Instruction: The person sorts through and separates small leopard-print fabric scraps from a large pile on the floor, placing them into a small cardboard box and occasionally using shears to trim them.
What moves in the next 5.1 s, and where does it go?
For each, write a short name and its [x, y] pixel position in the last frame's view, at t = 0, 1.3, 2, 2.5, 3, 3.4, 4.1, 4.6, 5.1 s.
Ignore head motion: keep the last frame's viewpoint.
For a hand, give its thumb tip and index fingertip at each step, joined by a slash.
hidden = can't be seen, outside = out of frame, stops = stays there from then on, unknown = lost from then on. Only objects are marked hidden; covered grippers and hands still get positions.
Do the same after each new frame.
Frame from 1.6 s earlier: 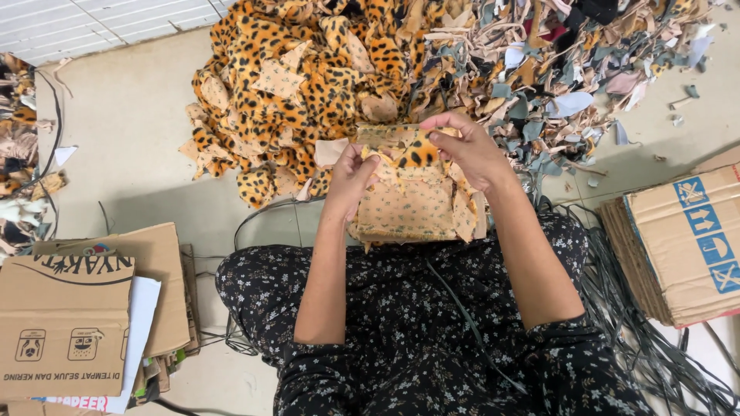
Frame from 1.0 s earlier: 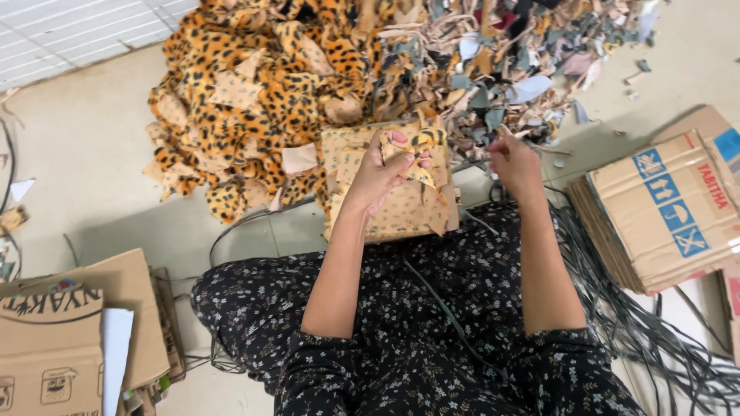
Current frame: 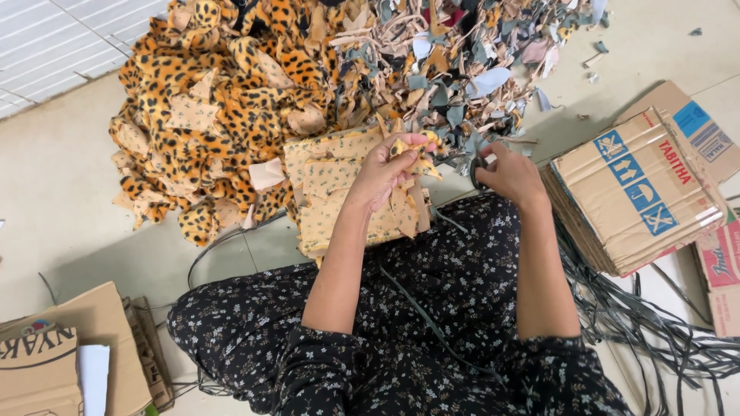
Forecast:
small trimmed leopard-print scrap: [416, 154] [390, 170] [296, 182] [290, 195] [292, 193] [290, 185] [306, 192] [306, 189] [297, 146]
black-handled shears: [478, 168] [439, 182] [479, 172] [491, 175] stops
left hand: [419, 153]/[426, 140] [401, 180]/[411, 155] [284, 193]/[294, 169] [284, 195]/[291, 181] [285, 181]/[287, 171] [277, 183]/[275, 167] [298, 201]/[297, 188] [291, 197]/[282, 185] [296, 148]/[289, 135]
right hand: [471, 173]/[483, 159] [437, 201]/[424, 176] [488, 184]/[494, 172] [305, 221]/[296, 176] [296, 215]/[296, 181] [315, 183]/[308, 172] [323, 180]/[318, 176] [326, 176]/[319, 168] [305, 153]/[297, 141]

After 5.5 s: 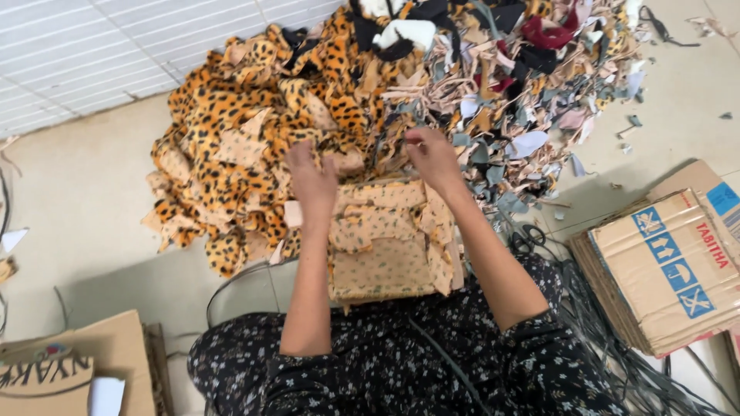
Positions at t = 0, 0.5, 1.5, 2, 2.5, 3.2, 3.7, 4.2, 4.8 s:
large handful of mixed fabric scraps: hidden [465, 80] [462, 103] [454, 140] [405, 219] [387, 244] [381, 241] [388, 239] [402, 238]
left hand: [330, 161]/[313, 144] [465, 119]/[450, 84] [452, 107]/[446, 114] [432, 93]/[459, 108] [383, 178]/[394, 184] [373, 226]/[355, 209] [320, 205]/[320, 199] [329, 195]/[322, 195] [386, 241]/[395, 227]
right hand: [406, 148]/[404, 136] [460, 94]/[458, 44] [465, 117]/[460, 105] [469, 160]/[439, 130] [403, 232]/[391, 202] [393, 246]/[378, 220] [409, 248]/[375, 244] [403, 214]/[393, 208] [423, 204]/[423, 180]

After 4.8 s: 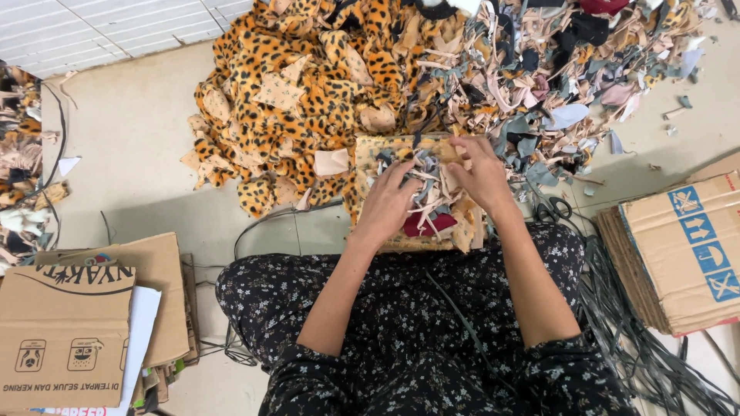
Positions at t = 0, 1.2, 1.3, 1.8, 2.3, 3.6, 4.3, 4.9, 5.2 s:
large handful of mixed fabric scraps: [425, 199] [422, 198] [429, 195] [421, 216] stops
small bunch of black and beige scraps: hidden hidden hidden [480, 90] [472, 107] [410, 175] [402, 190] [411, 186] [411, 186]
left hand: [409, 200]/[420, 187] [430, 187]/[411, 153] [437, 185]/[419, 148] [459, 173]/[443, 143] [470, 80]/[481, 93] [411, 201]/[406, 208] [384, 183]/[373, 178] [411, 184]/[402, 159] [427, 185]/[413, 149]
right hand: [450, 167]/[452, 142] [421, 190]/[413, 163] [440, 156]/[433, 137] [476, 112]/[474, 98] [476, 110]/[477, 102] [423, 167]/[396, 158] [397, 214]/[394, 196] [414, 184]/[409, 161] [414, 184]/[410, 155]

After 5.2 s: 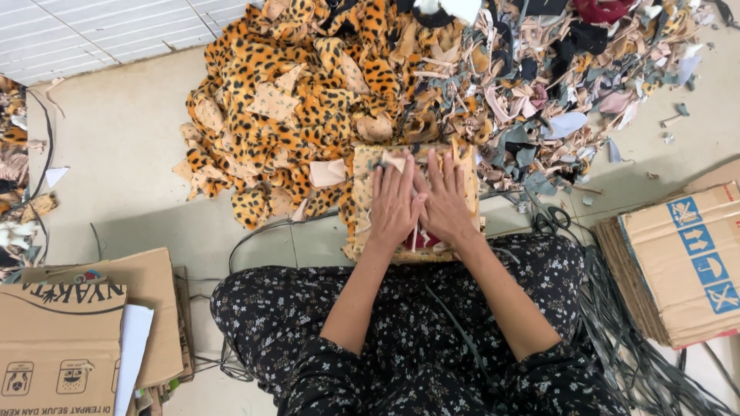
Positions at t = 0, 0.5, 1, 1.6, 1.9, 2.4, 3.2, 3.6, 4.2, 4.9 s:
elongated leopard-print scrap: hidden hidden hidden hidden hidden [371, 113] [410, 162] [398, 159] [415, 201] [407, 194]
left hand: [425, 194]/[410, 157] [421, 189]/[402, 161] [419, 184]/[411, 154] [407, 181]/[398, 159] [408, 177]/[398, 154] [384, 159]/[373, 145] [383, 140]/[372, 132] [403, 138]/[404, 139] [403, 184]/[398, 176] [412, 184]/[409, 161]
right hand: [412, 191]/[408, 163] [410, 196]/[405, 172] [434, 167]/[439, 135] [407, 184]/[402, 162] [400, 176]/[395, 151] [379, 131]/[378, 119] [440, 170]/[418, 162] [424, 204]/[404, 164] [455, 177]/[463, 156] [416, 181]/[414, 158]

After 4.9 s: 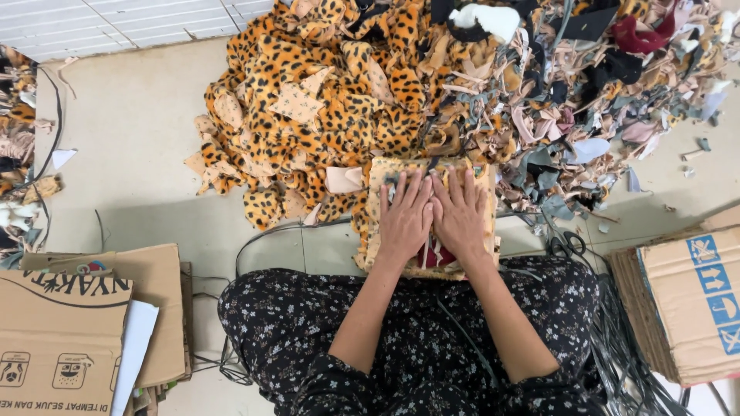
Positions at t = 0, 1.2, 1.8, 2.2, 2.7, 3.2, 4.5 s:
broad leopard-print scrap: hidden hidden [404, 97] [404, 97] [438, 93] [411, 128] [415, 185]
left hand: [431, 202]/[430, 177] [390, 115]/[393, 106] [394, 129]/[396, 126] [398, 113]/[404, 113] [375, 130]/[372, 129] [374, 106]/[389, 122] [393, 181]/[379, 176]
right hand: [433, 198]/[433, 174] [434, 99]/[429, 86] [417, 118]/[417, 110] [402, 148]/[396, 134] [422, 116]/[417, 115] [409, 115]/[404, 102] [442, 172]/[434, 161]

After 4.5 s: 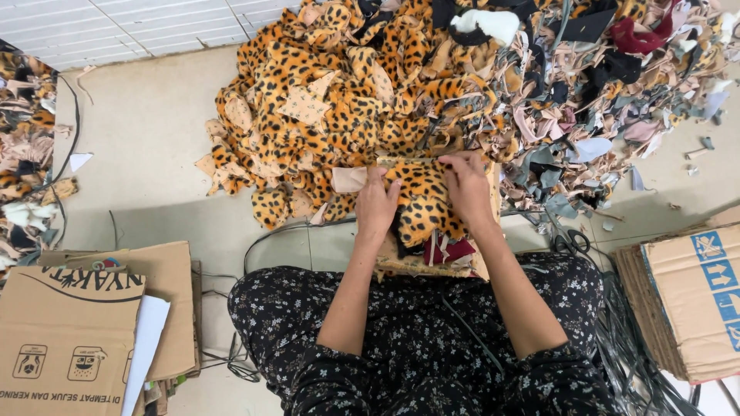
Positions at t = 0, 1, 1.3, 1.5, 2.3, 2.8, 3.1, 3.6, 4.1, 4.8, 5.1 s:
broad leopard-print scrap: [420, 184] [419, 189] [419, 190] [430, 198] stops
leopard-print scrap with pale backing: hidden hidden hidden [423, 131] [426, 128] [419, 187] [399, 214] [397, 221] [389, 220] [389, 231] [398, 229]
left hand: [398, 180]/[384, 176] [419, 199]/[414, 174] [420, 192]/[413, 169] [417, 184]/[409, 163] [437, 163]/[409, 130] [410, 183]/[397, 176] [401, 180]/[387, 169] [390, 204]/[394, 168] [365, 209]/[364, 204] [349, 213]/[348, 216] [402, 144]/[394, 152]
right hand: [446, 172]/[439, 161] [419, 192]/[417, 169] [422, 180]/[419, 162] [427, 144]/[417, 142] [444, 128]/[441, 112] [442, 206]/[434, 191] [409, 240]/[411, 239] [399, 253]/[399, 249] [395, 258]/[390, 249] [392, 209]/[383, 196] [411, 157]/[414, 128]

